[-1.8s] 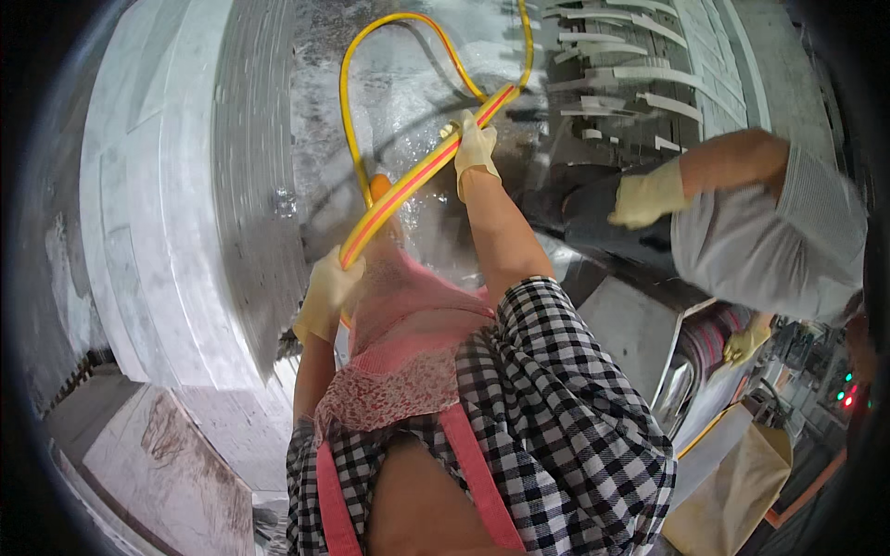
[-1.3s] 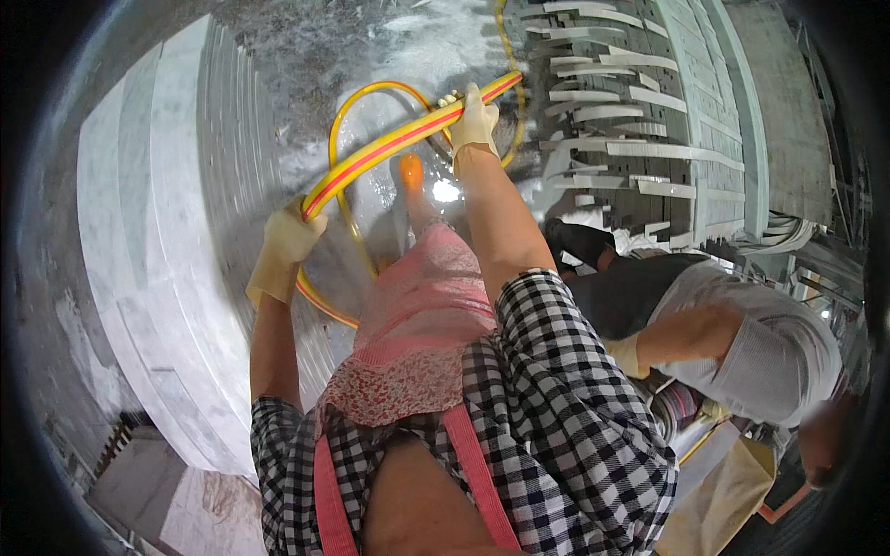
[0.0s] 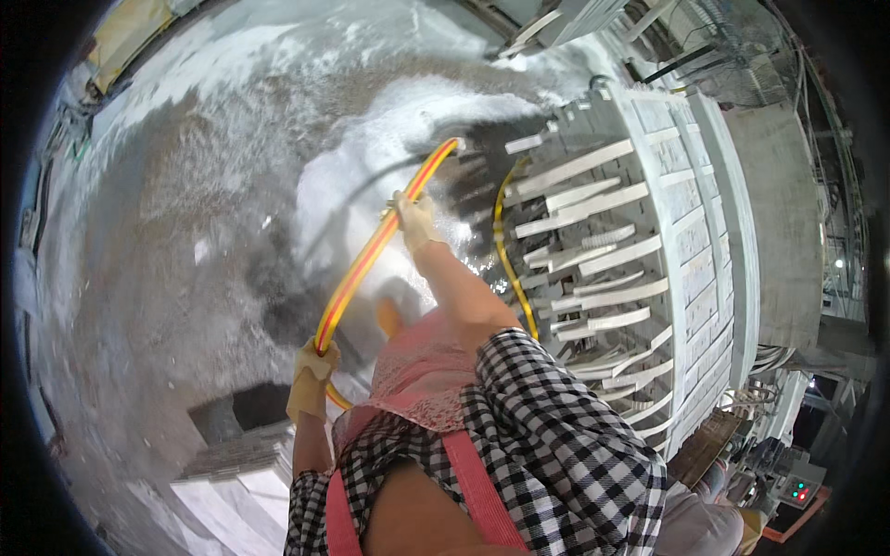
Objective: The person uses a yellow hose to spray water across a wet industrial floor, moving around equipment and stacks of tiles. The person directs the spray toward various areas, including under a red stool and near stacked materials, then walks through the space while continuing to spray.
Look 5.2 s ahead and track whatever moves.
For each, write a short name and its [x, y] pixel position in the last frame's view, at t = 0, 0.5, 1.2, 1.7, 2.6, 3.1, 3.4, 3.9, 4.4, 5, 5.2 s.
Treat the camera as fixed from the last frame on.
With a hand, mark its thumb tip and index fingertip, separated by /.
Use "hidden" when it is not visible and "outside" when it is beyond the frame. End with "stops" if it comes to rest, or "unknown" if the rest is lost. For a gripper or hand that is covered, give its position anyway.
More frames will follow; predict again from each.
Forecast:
yellow hose with red stripe: [364, 261] [376, 45] outside outside outside stops
left hand: [330, 340]/[332, 340] [315, 123]/[316, 121] outside/[384, 2] outside outside/[455, 1] [515, 9]/[512, 12] [485, 2]/[479, 5] outside [487, 8]/[480, 11] [497, 8]/[492, 12] [500, 6]/[492, 9]
right hand: [396, 190]/[404, 189] [423, 20]/[420, 26] [556, 82]/[551, 90] [558, 35]/[556, 49] [542, 105]/[533, 105] [578, 80]/[570, 86] [592, 41]/[586, 48] [596, 42]/[591, 49] [594, 54]/[586, 60] [590, 64]/[579, 68] [586, 66]/[574, 68]

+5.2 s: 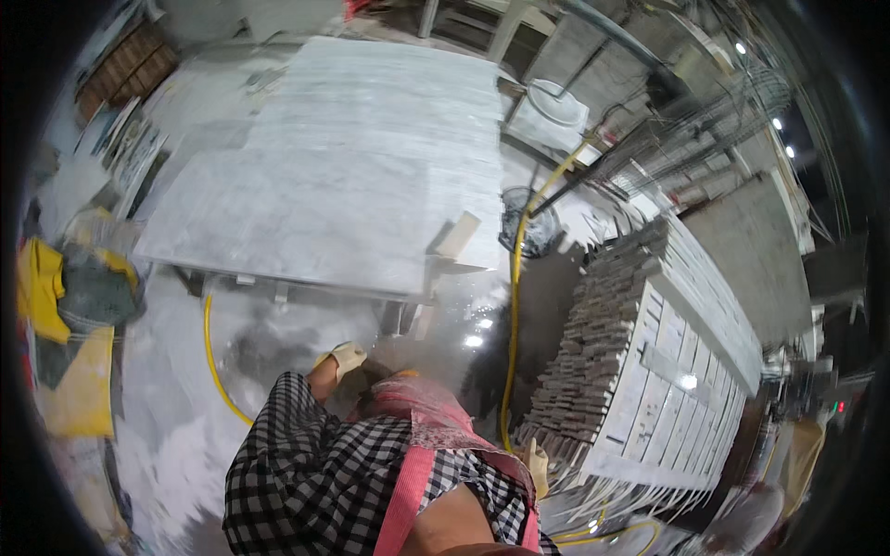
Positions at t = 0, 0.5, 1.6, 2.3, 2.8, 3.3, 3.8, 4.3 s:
left hand: [366, 355]/[362, 359] [397, 358]/[390, 356] [430, 436]/[428, 421] [481, 455]/[474, 446] [504, 489]/[498, 481] [498, 514]/[492, 506] [491, 554]/[490, 543] [547, 544]/[544, 536]
right hand: [532, 433]/[520, 438] [506, 490]/[492, 493] [478, 547]/[465, 545] outside outside outside outside outside

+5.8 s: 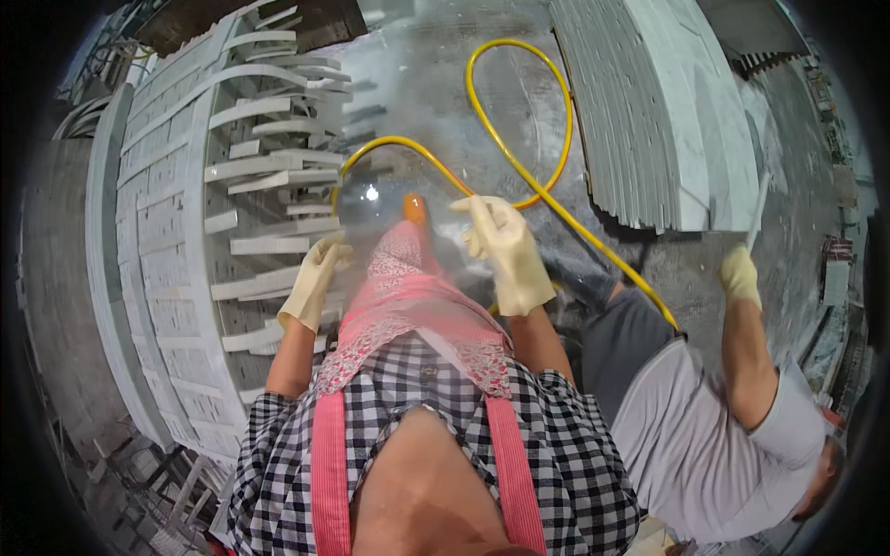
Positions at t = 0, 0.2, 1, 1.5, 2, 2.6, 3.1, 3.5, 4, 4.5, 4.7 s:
left hand: [336, 245]/[342, 241] [343, 164]/[349, 164] [365, 98]/[370, 103] [402, 116]/[416, 120] [358, 53]/[368, 59] [421, 32]/[430, 39] [439, 11]/[440, 21] outside outside outside outside
right hand: [478, 204]/[462, 212] [537, 185]/[533, 179] unknown

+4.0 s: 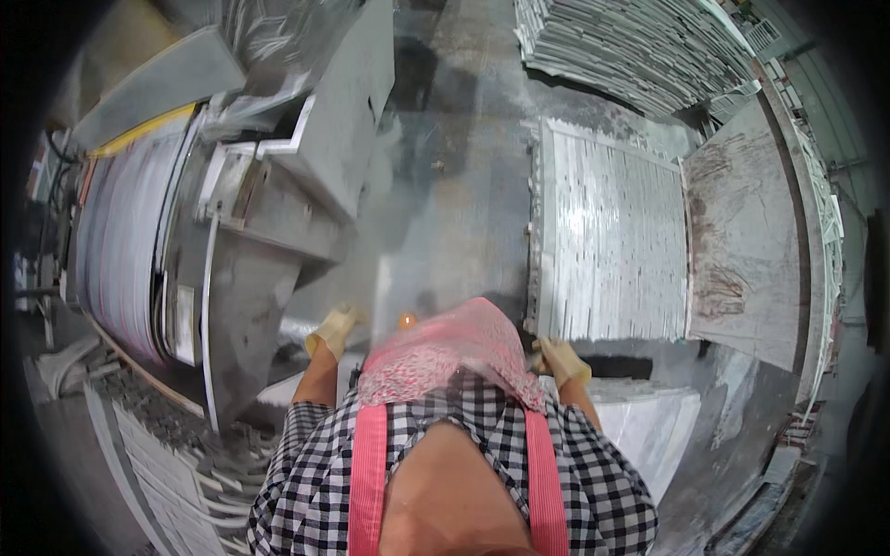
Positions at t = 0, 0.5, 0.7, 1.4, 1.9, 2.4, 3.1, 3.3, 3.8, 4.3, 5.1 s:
left hand: [357, 309]/[359, 314] [404, 178]/[403, 194] [414, 142]/[414, 158] [444, 8]/[440, 11] outside outside outside outside outside outside outside
right hand: [543, 341]/[535, 350] [575, 218]/[568, 233] [570, 123]/[565, 133] [498, 23]/[499, 25] outside outside outside outside outside outside outside

